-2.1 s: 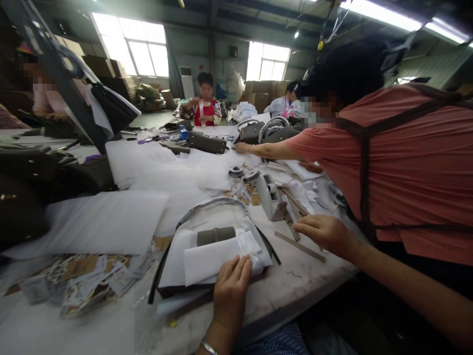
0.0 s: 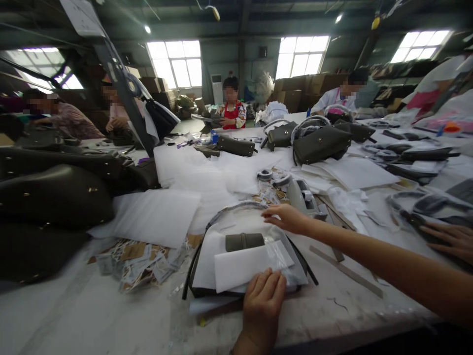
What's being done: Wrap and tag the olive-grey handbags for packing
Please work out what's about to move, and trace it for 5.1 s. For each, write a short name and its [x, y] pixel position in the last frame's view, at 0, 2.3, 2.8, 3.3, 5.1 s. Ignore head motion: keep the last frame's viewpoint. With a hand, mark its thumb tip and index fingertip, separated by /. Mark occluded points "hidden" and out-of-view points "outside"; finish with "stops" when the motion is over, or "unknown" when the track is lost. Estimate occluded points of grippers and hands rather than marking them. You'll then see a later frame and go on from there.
olive-grey handbag with white foam wrap: [248, 262] [256, 250] [257, 248] [259, 245] [250, 245]
left hand: [283, 288]/[287, 279] [250, 291]/[247, 264] [246, 276]/[247, 267] [236, 287]/[245, 267] [235, 281]/[245, 268]

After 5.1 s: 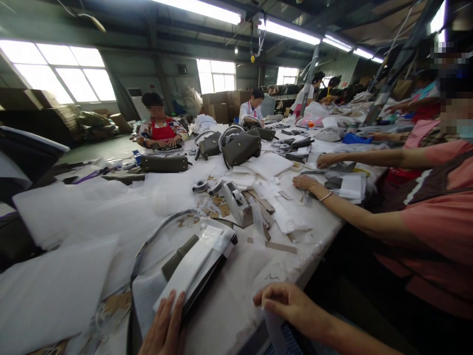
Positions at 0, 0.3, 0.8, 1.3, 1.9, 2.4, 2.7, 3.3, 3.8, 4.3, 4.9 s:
olive-grey handbag with white foam wrap: [185, 270] [183, 273] [167, 270] [138, 269] [151, 269] [190, 293] [190, 331] [169, 329] stops
strip of clear tape: [277, 327] [259, 334] [227, 305] [203, 283] [220, 308] hidden hidden hidden hidden [203, 337] [206, 334]
left hand: [176, 322]/[180, 301] [179, 324]/[179, 299] [162, 323]/[138, 308] [141, 321]/[111, 308] [150, 316]/[127, 299] [185, 336]/[194, 312] [202, 345]/[218, 324] [205, 344]/[218, 325] [208, 337]/[220, 316] [205, 345]/[209, 318] [206, 341]/[206, 314]
right hand: [264, 302]/[261, 309] [265, 275]/[259, 266] [206, 298]/[194, 268] [213, 298]/[208, 278] [220, 330]/[210, 290] outside [201, 256]/[199, 254] [178, 246]/[183, 248] [158, 243]/[166, 235] [214, 334]/[196, 350] outside

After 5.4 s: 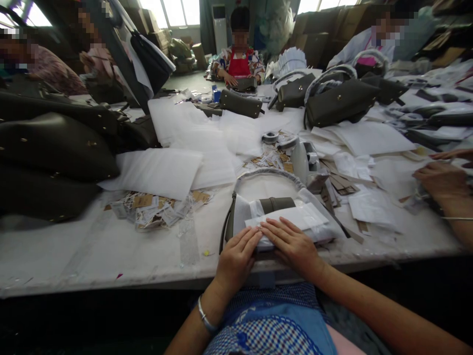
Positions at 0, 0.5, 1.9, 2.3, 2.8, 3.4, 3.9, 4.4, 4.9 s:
strip of clear tape: [265, 254] [265, 257] hidden [268, 279] [277, 279] [261, 230] [265, 226] hidden hidden
left hand: [256, 251]/[262, 233] [256, 247]/[264, 236] [257, 247]/[264, 234] [258, 247]/[266, 234] [257, 246]/[265, 234] [254, 245]/[259, 235] [256, 246]/[262, 233] [250, 246]/[261, 234] [248, 245]/[261, 234]
right hand: [272, 244]/[259, 229] [267, 222]/[258, 211] [280, 282]/[263, 274] [279, 287]/[265, 284] [291, 286]/[274, 286] [259, 227]/[262, 228] [265, 210]/[263, 211] [314, 153]/[313, 161] unknown

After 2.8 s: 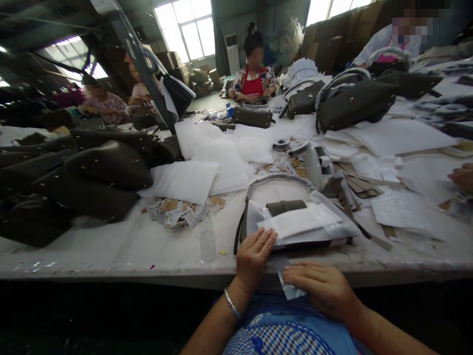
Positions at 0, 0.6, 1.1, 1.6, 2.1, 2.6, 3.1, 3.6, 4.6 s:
olive-grey handbag with white foam wrap: [293, 223] [287, 217] [288, 218] [287, 219] [288, 218] [288, 220] [287, 219] [280, 221] [283, 223]
strip of clear tape: [288, 276] [273, 231] [277, 227] hidden hidden hidden hidden hidden hidden
right hand: [302, 283]/[285, 282] [271, 228]/[274, 230] [276, 212]/[275, 213] [325, 157]/[326, 164] unknown

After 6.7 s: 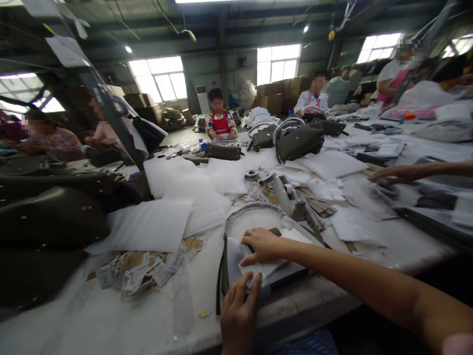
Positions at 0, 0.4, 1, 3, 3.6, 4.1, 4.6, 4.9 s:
olive-grey handbag with white foam wrap: [268, 259] [268, 261] [272, 259] hidden [256, 267] [272, 266] [261, 245] [250, 242]
coiled strap in white wrapping: [266, 178] [266, 178] [266, 178] [301, 197] [251, 210] [254, 209] [229, 188] [226, 209]
flat grey-brown strip: [341, 248] [341, 248] [341, 248] [341, 248] [341, 248] [341, 248] [326, 246] [321, 244]
right hand: [242, 265]/[242, 246] [239, 258]/[247, 251] [249, 235]/[248, 233] [305, 201]/[307, 195] [259, 242]/[256, 230] [265, 246]/[261, 229] [337, 239]/[328, 235] [331, 253]/[330, 249]

